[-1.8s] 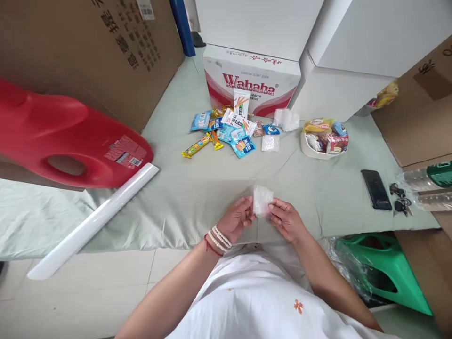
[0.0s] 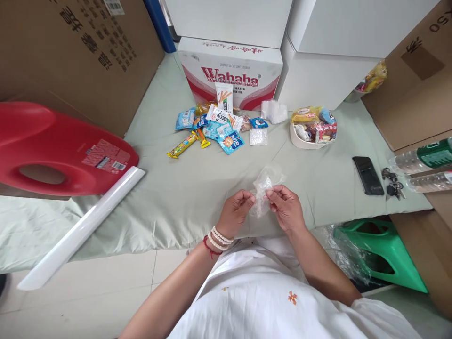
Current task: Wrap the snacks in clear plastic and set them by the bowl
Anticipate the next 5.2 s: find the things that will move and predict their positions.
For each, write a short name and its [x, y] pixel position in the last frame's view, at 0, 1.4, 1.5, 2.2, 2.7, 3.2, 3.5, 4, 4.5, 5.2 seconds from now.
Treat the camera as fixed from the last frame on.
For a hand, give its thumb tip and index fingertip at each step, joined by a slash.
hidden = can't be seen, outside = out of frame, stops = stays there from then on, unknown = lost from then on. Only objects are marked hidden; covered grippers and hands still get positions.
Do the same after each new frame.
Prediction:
clear plastic sheet: [266, 189] [250, 191] [250, 189] [248, 187] [250, 191] [265, 196] [273, 198] [253, 172] [253, 172] [255, 179]
left hand: [258, 197]/[254, 204] [241, 196]/[238, 200] [240, 195]/[237, 198] [244, 203]/[238, 208] [221, 197]/[216, 199] [216, 187]/[214, 191] [264, 202]/[260, 201] [217, 163]/[215, 167] [220, 170]/[218, 165] [223, 189]/[227, 183]
right hand: [267, 190]/[269, 193] [260, 194]/[263, 185] [256, 199]/[262, 186] [256, 200]/[259, 189] [279, 187]/[280, 180] [282, 190]/[281, 186] [287, 185]/[287, 181] [282, 172]/[285, 169] [281, 172]/[284, 170] [227, 126]/[225, 131]

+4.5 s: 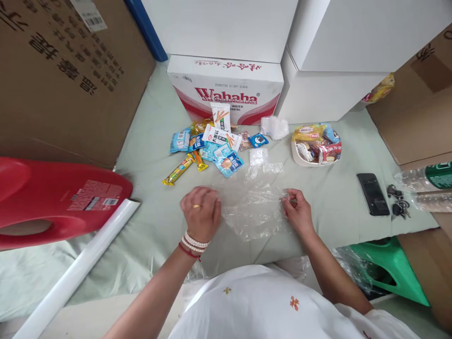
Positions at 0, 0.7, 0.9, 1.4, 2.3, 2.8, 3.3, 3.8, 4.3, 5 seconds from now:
clear plastic sheet: [254, 202] [256, 210] [256, 210] [256, 210] [256, 210] [256, 210] [256, 210] [256, 210] [256, 210] [247, 222]
light blue snack packet: [180, 141] [180, 141] [174, 145] [173, 143] [254, 199] [259, 209] [255, 206] [254, 203] [256, 203] [252, 202]
left hand: [219, 199]/[217, 193] [223, 218]/[227, 209] [222, 218]/[227, 208] [223, 218]/[227, 204] [222, 221]/[225, 202] [227, 217]/[225, 198] [228, 222]/[226, 203] [228, 243]/[234, 231] [220, 232]/[232, 228] [221, 216]/[211, 219]
right hand: [283, 197]/[286, 192] [225, 154]/[223, 158] [165, 141]/[168, 136] [212, 139]/[211, 140] [260, 186]/[252, 187] [269, 219]/[254, 201] [263, 213]/[251, 200] [261, 213]/[254, 195] [280, 234]/[275, 231] [257, 210]/[251, 193]

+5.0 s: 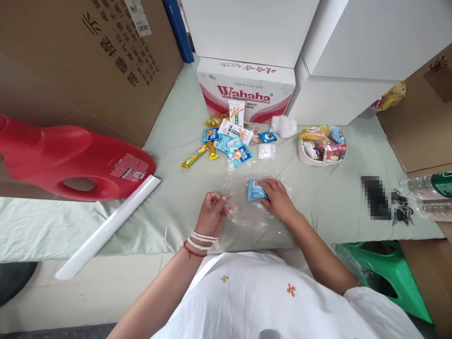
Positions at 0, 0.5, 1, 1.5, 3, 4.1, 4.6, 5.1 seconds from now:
clear plastic sheet: [251, 202] [252, 198] [252, 198] [256, 188] [257, 190] [268, 185] [255, 183] [254, 186]
light blue snack packet: [257, 191] [259, 189] [257, 191] [257, 191] [259, 190] [260, 186] [253, 183] [253, 186]
left hand: [229, 196]/[220, 199] [201, 207]/[194, 201] [223, 228]/[228, 222] [223, 180]/[224, 179] [242, 203]/[248, 205] [264, 200]/[267, 192] [260, 201]/[264, 193] [255, 192]/[253, 191]
right hand: [261, 199]/[257, 183] [261, 197]/[258, 180] [274, 233]/[270, 213] [279, 185]/[277, 188] [263, 202]/[254, 203] [279, 191]/[279, 181] [259, 179]/[257, 181] [256, 186]/[255, 179]

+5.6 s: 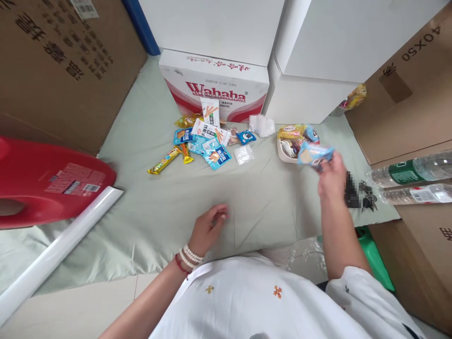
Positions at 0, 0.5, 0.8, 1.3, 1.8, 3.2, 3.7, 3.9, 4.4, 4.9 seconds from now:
clear plastic sheet: [315, 154] [310, 134] [335, 125] stops
clear plastic sheet: [244, 154] [244, 154] [244, 154] [244, 154] [244, 154] [248, 210] [245, 206] [236, 207] [238, 207] [250, 211]
light blue snack packet: [315, 154] [310, 134] [335, 125] stops
white bowl of snacks: [295, 143] [295, 143] [297, 142] [317, 139] [323, 132] stops
left hand: [225, 215]/[228, 208] [217, 223]/[222, 217] [217, 223]/[223, 218] [217, 225]/[224, 220] [217, 225]/[223, 218] [238, 218]/[237, 216] [238, 201]/[238, 202] [231, 202]/[230, 203] [226, 200]/[224, 204] [227, 221]/[223, 218]
right hand: [319, 159]/[322, 148] [321, 136]/[320, 129] [286, 158]/[288, 155] [313, 156]/[312, 155] [309, 146]/[309, 140] [254, 200]/[254, 195] [250, 199]/[250, 197] [259, 195]/[256, 196] [250, 205]/[250, 204] [271, 198]/[272, 199]

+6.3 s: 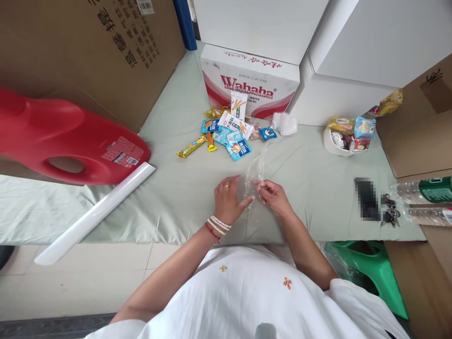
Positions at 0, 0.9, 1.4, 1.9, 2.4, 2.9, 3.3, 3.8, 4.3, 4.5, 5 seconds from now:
clear plastic sheet: [254, 188] [256, 199] [259, 193] [261, 191] [260, 188] [259, 194] stops
blue cracker packets: [239, 149] [239, 149] [239, 149] [239, 149] [239, 149] [236, 149] [244, 146] [241, 149] [219, 137] [221, 136] [256, 147]
left hand: [251, 195]/[242, 181] [233, 187]/[237, 188] [231, 174]/[232, 180] [240, 182]/[241, 179] [244, 197]/[247, 179] [242, 207]/[245, 186] stops
right hand: [256, 187]/[259, 191] [268, 179]/[269, 178] [282, 171]/[282, 174] [289, 166]/[286, 168] [271, 194]/[266, 184] [243, 152]/[234, 142] [244, 144]/[247, 148] [239, 149]/[246, 134] [221, 135]/[223, 131] [222, 141]/[223, 135] [258, 154]/[258, 143]

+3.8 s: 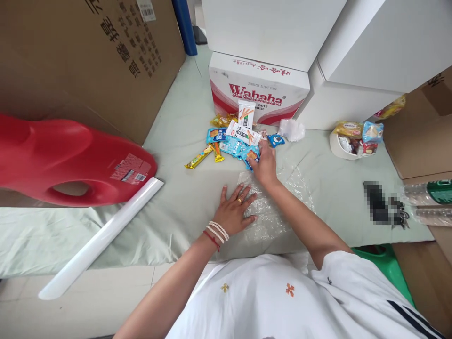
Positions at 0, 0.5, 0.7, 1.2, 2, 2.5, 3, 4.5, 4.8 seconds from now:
clear plastic sheet: [274, 204] [274, 204] [274, 204] [274, 204] [274, 204] [274, 204] [264, 185] [275, 187] [274, 186]
blue cracker packets: [251, 157] [228, 146] [230, 145] [266, 154] [271, 198] [278, 195] [278, 195] [282, 193] [282, 193]
right hand: [249, 157]/[256, 142] [230, 144]/[232, 139] [231, 150]/[232, 144] [268, 161]/[267, 150] [267, 195]/[262, 184] [302, 224]/[297, 224] [290, 183]/[290, 186] [283, 169]/[279, 166] [274, 172]/[271, 171]

